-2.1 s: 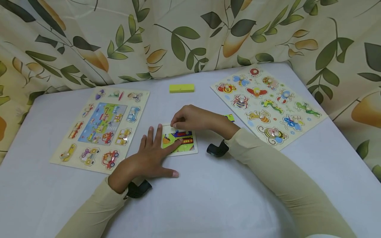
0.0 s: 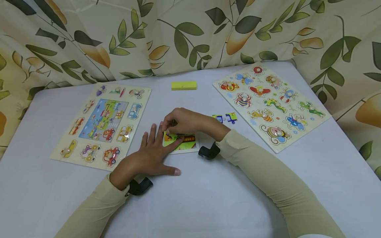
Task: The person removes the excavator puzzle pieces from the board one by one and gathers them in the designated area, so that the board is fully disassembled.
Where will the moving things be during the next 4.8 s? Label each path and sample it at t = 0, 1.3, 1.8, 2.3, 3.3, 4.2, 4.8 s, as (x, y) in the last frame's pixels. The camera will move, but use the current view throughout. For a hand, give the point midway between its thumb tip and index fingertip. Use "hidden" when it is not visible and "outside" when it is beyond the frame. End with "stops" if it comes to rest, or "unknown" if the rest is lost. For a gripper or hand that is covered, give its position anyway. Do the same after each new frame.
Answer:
green and orange jigsaw piece: (168, 137) (169, 135) (179, 128) (188, 125) (206, 131) (206, 136) (207, 134)
right hand: (173, 132) (172, 127) (182, 123) (192, 120) (209, 126) (209, 130) (210, 129)

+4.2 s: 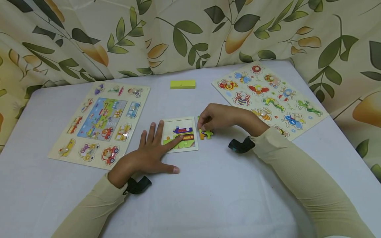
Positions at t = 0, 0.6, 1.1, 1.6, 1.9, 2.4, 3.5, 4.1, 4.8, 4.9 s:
right hand: (208, 129) (209, 128) (210, 125) (206, 120) (204, 119) (194, 119) (184, 123) stops

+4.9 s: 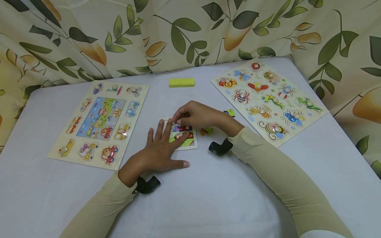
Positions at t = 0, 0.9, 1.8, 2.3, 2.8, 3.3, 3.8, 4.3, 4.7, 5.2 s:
purple excavator center jigsaw piece: (177, 130) (178, 130) (186, 126) (192, 124) (203, 123) (210, 126) (216, 129) stops
right hand: (182, 122) (182, 127) (190, 119) (197, 117) (208, 117) (215, 118) (221, 121) stops

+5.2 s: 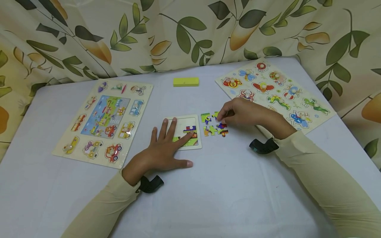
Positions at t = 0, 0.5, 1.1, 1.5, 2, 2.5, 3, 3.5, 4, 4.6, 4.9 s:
left hand: (199, 147) (200, 147) (207, 148) (208, 151) stops
right hand: (228, 121) (222, 118) (212, 117) (206, 119) (198, 122) (197, 124) (194, 123) (194, 128) stops

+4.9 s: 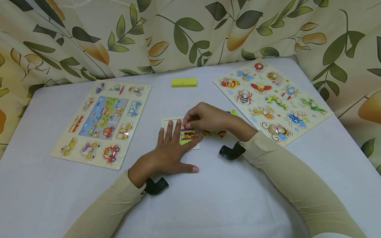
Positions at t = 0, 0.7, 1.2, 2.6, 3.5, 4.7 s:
excavator track jigsaw piece: (189, 132) (200, 129) (212, 129) (232, 128) stops
left hand: (207, 152) (206, 152) (206, 153) (206, 153) (206, 152) (186, 154)
right hand: (193, 127) (204, 123) (217, 124) (236, 124) (238, 124) (214, 117)

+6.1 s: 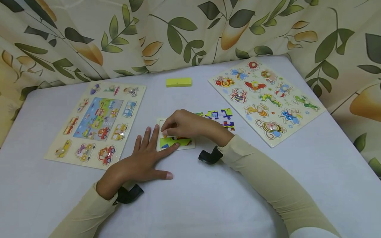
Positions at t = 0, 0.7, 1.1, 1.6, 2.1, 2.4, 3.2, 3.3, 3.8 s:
green and blue corner jigsaw piece: (166, 143) (166, 143) (165, 142) (165, 142) (165, 142) (166, 141) (176, 136) (178, 136) (189, 139)
right hand: (170, 133) (171, 134) (169, 134) (167, 137) (168, 137) (168, 136) (180, 129) (182, 129) (193, 132)

